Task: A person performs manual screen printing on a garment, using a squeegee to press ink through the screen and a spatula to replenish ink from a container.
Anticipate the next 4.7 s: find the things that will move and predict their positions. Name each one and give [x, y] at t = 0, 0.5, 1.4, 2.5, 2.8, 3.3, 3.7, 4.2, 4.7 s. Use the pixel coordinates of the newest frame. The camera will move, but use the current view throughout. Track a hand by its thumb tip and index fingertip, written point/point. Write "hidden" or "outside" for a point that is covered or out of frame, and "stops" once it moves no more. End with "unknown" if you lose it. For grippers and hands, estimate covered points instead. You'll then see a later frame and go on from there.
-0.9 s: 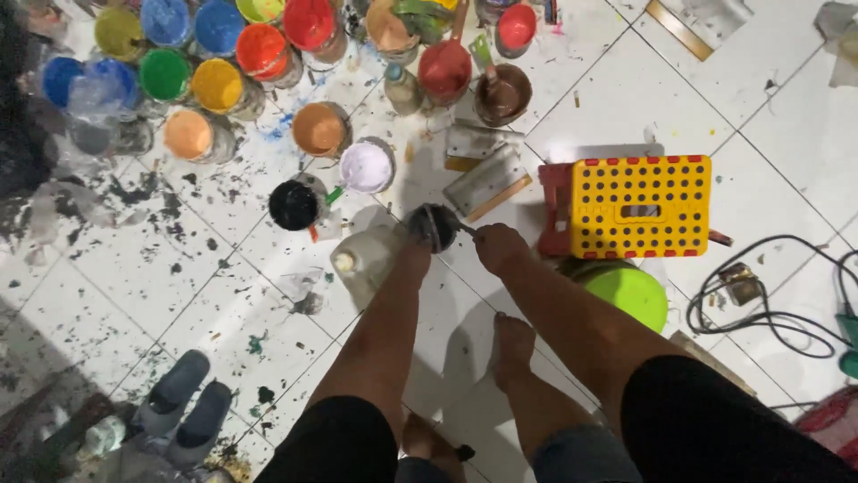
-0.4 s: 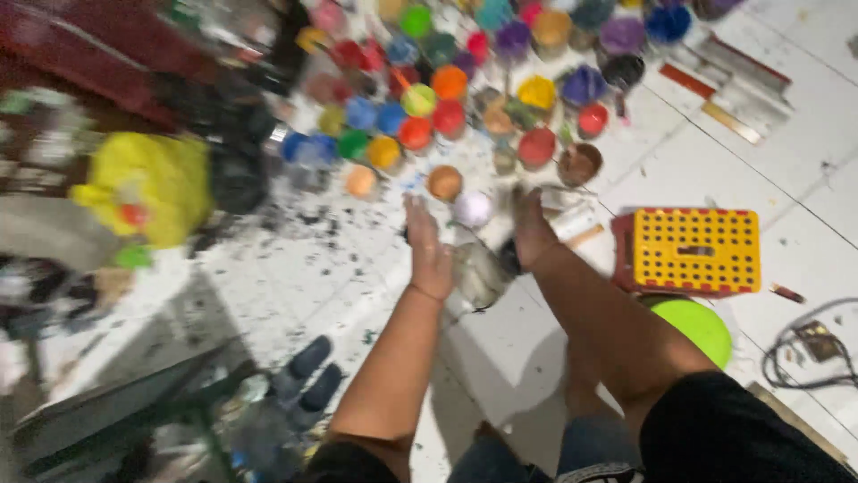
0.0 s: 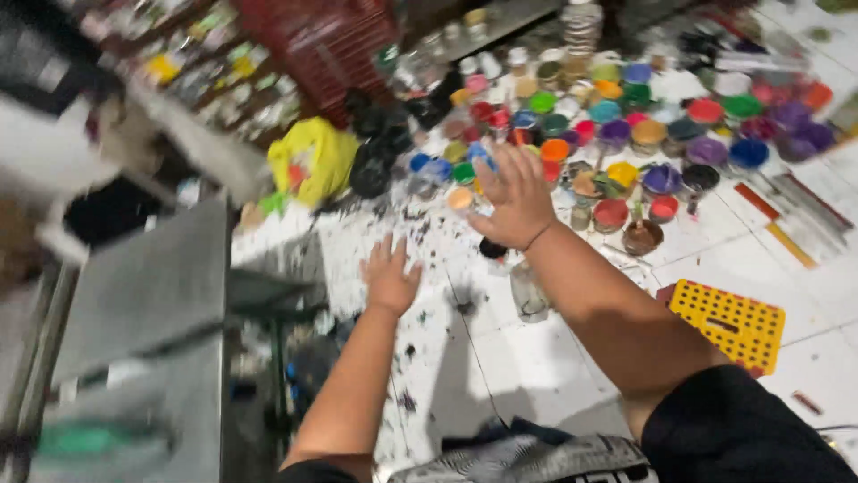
left hand: [423, 268]/[404, 241] outside outside outside outside outside outside outside outside
right hand: [461, 218]/[475, 165] [655, 332]/[663, 273] unknown

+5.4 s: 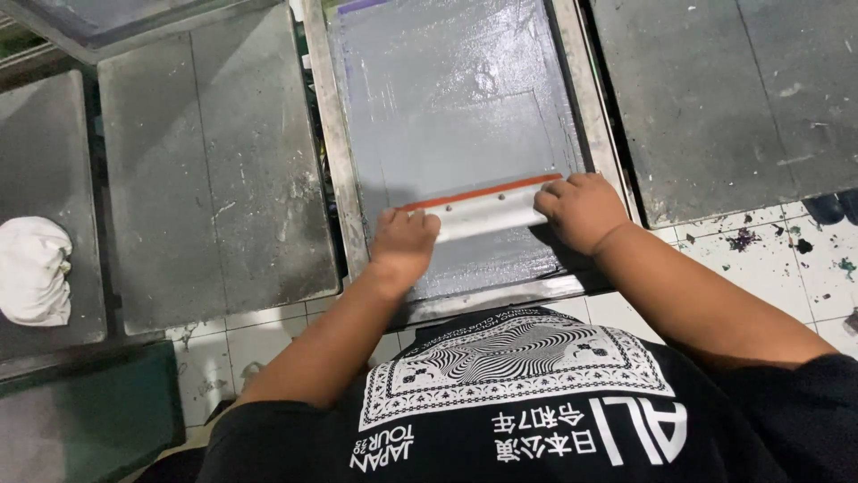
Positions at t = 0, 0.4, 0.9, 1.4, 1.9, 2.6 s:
squeegee with metal handle and red blade: [483, 211] [495, 226] [464, 48] outside outside [467, 103]
left hand: [419, 234]/[424, 234] [413, 243]/[427, 242] [383, 72]/[390, 68] [360, 10]/[382, 10] [371, 28]/[384, 29] [399, 126]/[410, 121]
right hand: [549, 215]/[546, 203] [568, 224]/[563, 211] [537, 44]/[532, 36] outside [508, 0]/outside [536, 100]/[526, 97]

